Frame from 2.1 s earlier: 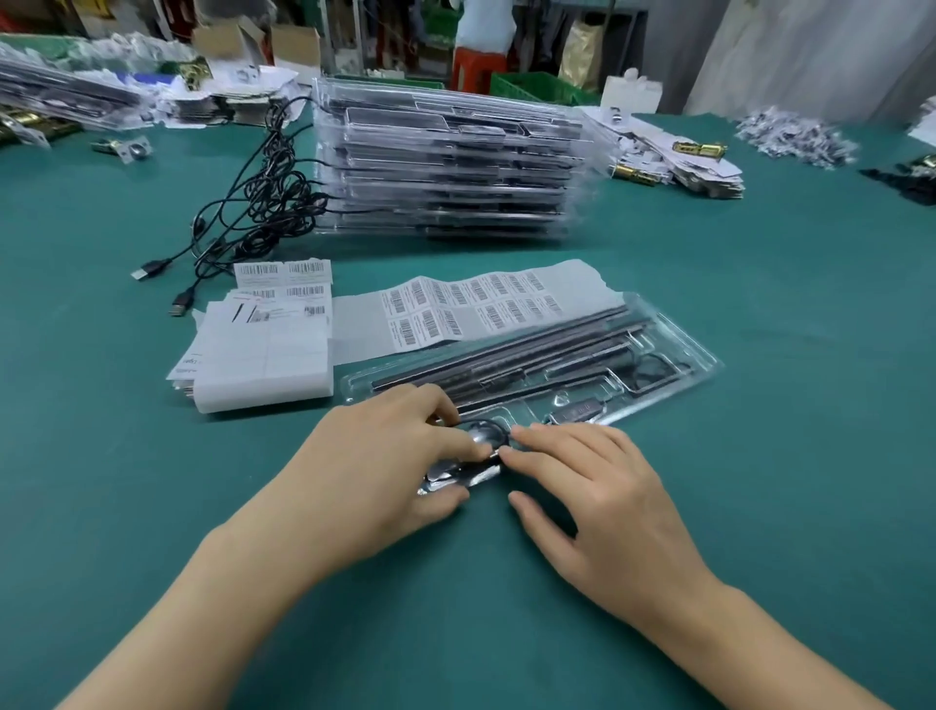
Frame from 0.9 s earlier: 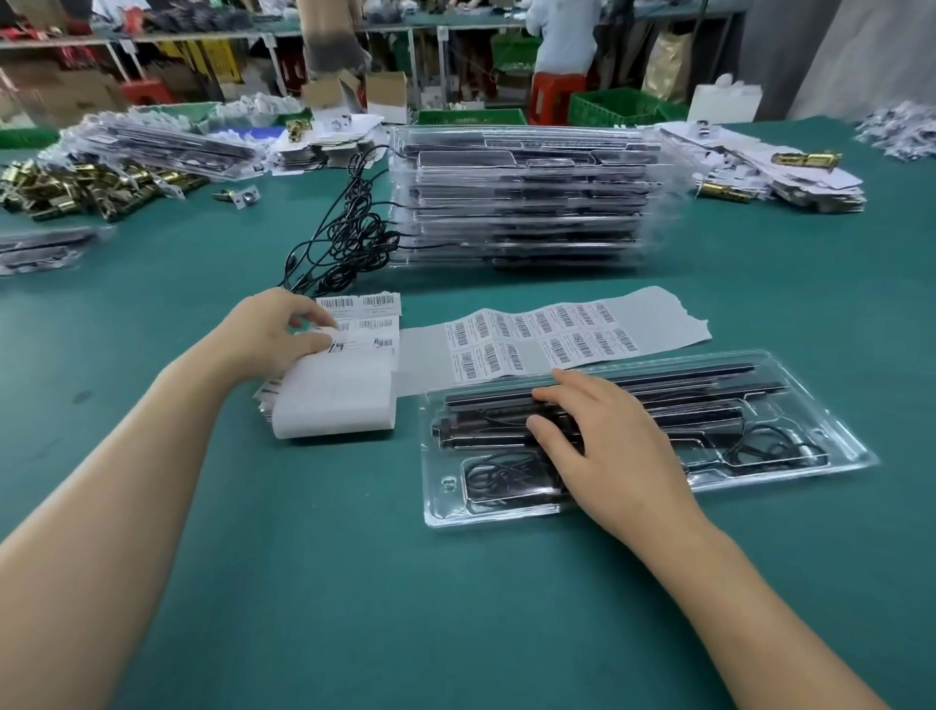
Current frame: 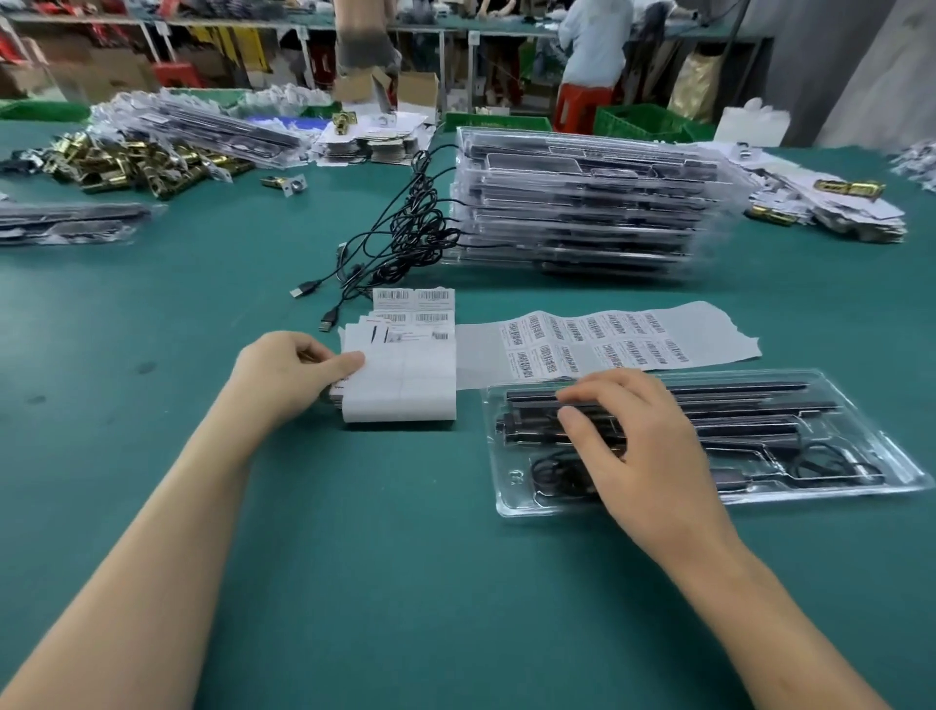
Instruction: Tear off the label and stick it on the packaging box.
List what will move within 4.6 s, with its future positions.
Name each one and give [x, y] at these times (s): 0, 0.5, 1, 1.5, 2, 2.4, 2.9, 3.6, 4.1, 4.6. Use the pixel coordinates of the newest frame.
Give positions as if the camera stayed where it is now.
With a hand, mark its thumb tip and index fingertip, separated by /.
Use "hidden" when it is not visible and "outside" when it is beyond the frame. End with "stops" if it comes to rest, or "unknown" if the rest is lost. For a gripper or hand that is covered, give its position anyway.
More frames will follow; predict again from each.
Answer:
clear plastic blister package with black parts and cable: [695, 441] [696, 444] [700, 444] [699, 445] [706, 449] [715, 447] [702, 447] stops
small white printed card: [366, 356] [356, 334] [361, 344] [350, 337] [509, 292] [728, 452] [696, 542] [706, 529] [707, 526] [700, 512]
left hand: [360, 351]/[337, 371] [338, 342]/[333, 359] [361, 355]/[343, 353] [336, 337]/[324, 363] [479, 307]/[469, 294] [637, 499]/[624, 453] [606, 505]/[599, 476] [600, 483]/[579, 483] stops
right hand: [566, 409]/[559, 400] [627, 404]/[614, 402] [628, 402]/[617, 400] [627, 400]/[616, 401] [648, 370]/[625, 384] [732, 445]/[717, 479] [700, 545]/[676, 568] [682, 526]/[660, 536] [682, 534]/[665, 538] [673, 518]/[659, 510]

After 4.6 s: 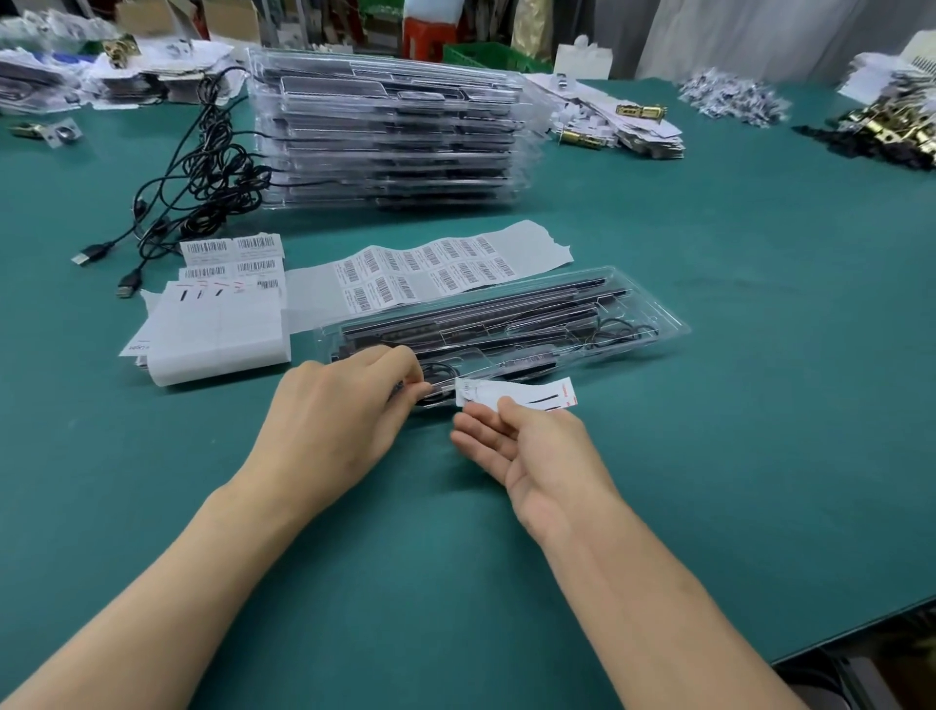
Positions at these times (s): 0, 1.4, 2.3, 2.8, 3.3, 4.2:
small white printed card: [516, 394] [500, 392] [518, 400] [514, 392] [520, 383] [476, 390]
left hand: [422, 379]/[408, 385] [415, 407]/[417, 384] [411, 382]/[401, 383] stops
right hand: [496, 404]/[486, 401] [479, 399]/[461, 414] [479, 422]/[469, 416] [474, 397]/[476, 407] [490, 399]/[478, 403] [454, 379]/[432, 403]

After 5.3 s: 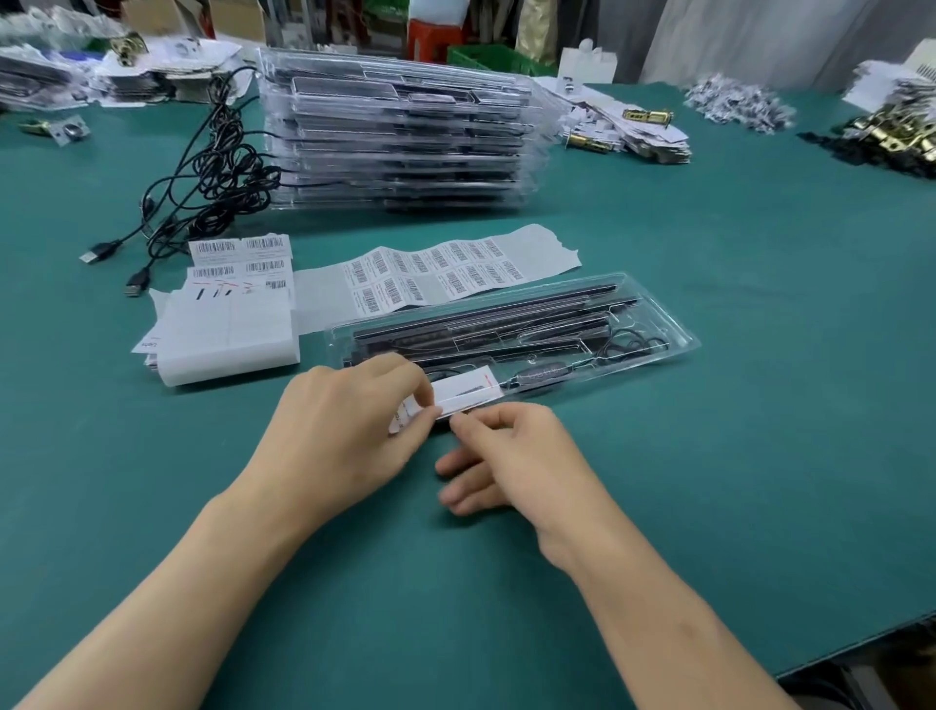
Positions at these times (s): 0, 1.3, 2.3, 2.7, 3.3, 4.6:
clear plastic blister package with black parts and cable: [509, 345] [523, 338] [529, 341] [529, 342] [524, 337] [486, 384]
small white printed card: [450, 395] [448, 380] [436, 385] [437, 386] [453, 377] [411, 348]
left hand: [434, 408]/[421, 401] [403, 391]/[437, 376] [418, 425]/[412, 390] [410, 435]/[399, 413] [427, 394]/[423, 403] [367, 327]/[362, 345]
right hand: [454, 412]/[452, 431] [476, 379]/[484, 373] [480, 399]/[494, 393] [482, 412]/[475, 391] [490, 411]/[494, 366] [600, 314]/[625, 291]

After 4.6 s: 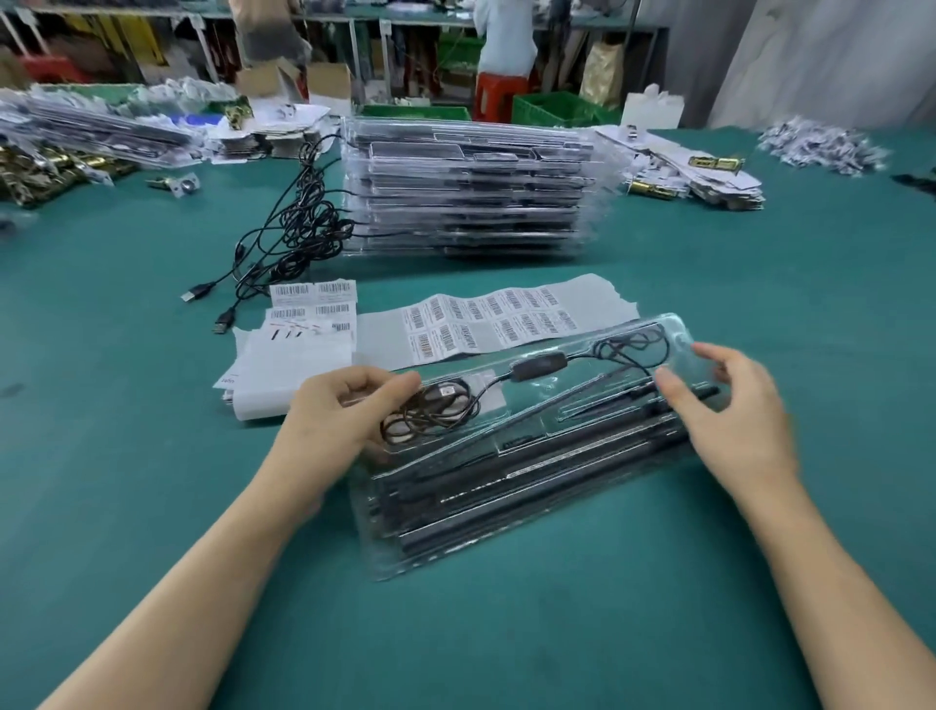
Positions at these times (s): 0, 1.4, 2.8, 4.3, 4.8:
clear plastic blister package with black parts and cable: [534, 439] [494, 487] [544, 476] [516, 474] [516, 474]
small white printed card: [461, 398] [440, 434] [474, 423] [456, 430] [456, 430]
left hand: [420, 379]/[415, 393] [443, 447]/[443, 409] [557, 295]/[542, 256] [524, 333]/[521, 309] [516, 335]/[513, 328]
right hand: [658, 373]/[687, 349] [594, 414]/[607, 415] [638, 376]/[643, 381] [536, 338]/[552, 316] [535, 337]/[547, 315]

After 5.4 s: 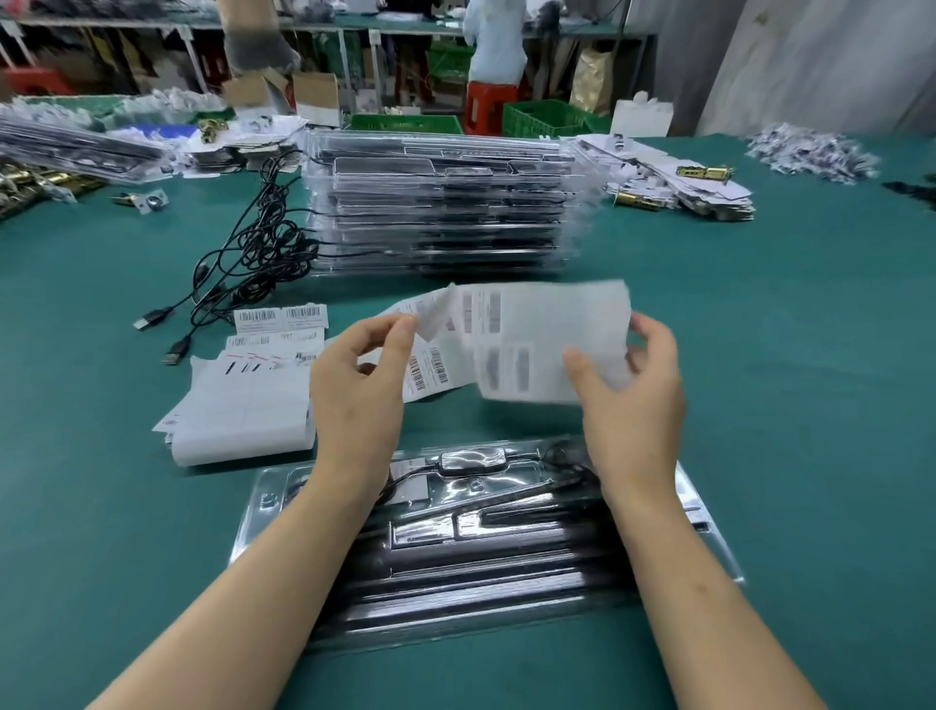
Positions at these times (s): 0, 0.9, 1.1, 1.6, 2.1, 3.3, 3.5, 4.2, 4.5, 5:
long backing strip of barcode labels: [483, 334] [476, 356] stops
small barcode sticker: [430, 312] [439, 429] [466, 440] [532, 381] [567, 426] [578, 437] [578, 442] [581, 452] stops
left hand: [407, 317]/[418, 318] [471, 372]/[509, 351] [463, 411]/[514, 366] [502, 373]/[494, 378] [541, 414]/[525, 418] [544, 442]/[540, 430] [526, 433]/[534, 430] [565, 455]/[570, 446] [565, 456]/[572, 449] [556, 463]/[576, 463]
right hand: [571, 349]/[613, 319] [509, 378]/[488, 416] [495, 412]/[488, 442] [609, 344]/[590, 408] [568, 410]/[581, 429] [599, 421]/[604, 434] [598, 422]/[601, 439] [600, 430]/[604, 446] stops

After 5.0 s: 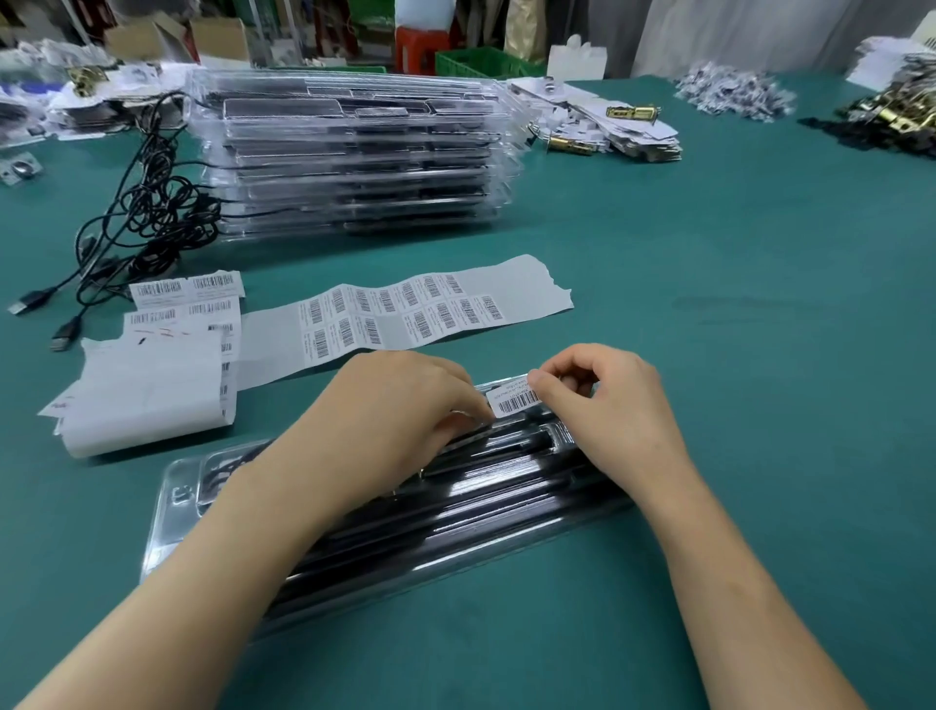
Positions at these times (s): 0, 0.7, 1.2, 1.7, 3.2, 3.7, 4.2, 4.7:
clear plastic blister package with black parts and cable: [398, 490] [398, 490] [395, 489] [398, 490] [406, 489] [394, 502] [420, 518] [416, 367]
small white printed card: hidden hidden hidden hidden [311, 458] [287, 473] [299, 481] [356, 468]
small barcode sticker: [512, 397] [517, 396] [519, 398] [516, 402] [518, 381] [526, 377] [542, 367] [341, 162]
left hand: [488, 408]/[509, 407] [491, 408]/[530, 399] [478, 411]/[524, 400] [498, 445]/[510, 416] [420, 448]/[416, 373] [414, 454]/[439, 374] [437, 453]/[456, 404] [377, 303]/[384, 289]
right hand: [534, 374]/[540, 390] [533, 380]/[544, 396] [538, 376]/[589, 362] [534, 373]/[559, 349] [586, 355]/[596, 342] [610, 355]/[596, 315] [622, 338]/[596, 301] [621, 371]/[540, 381]

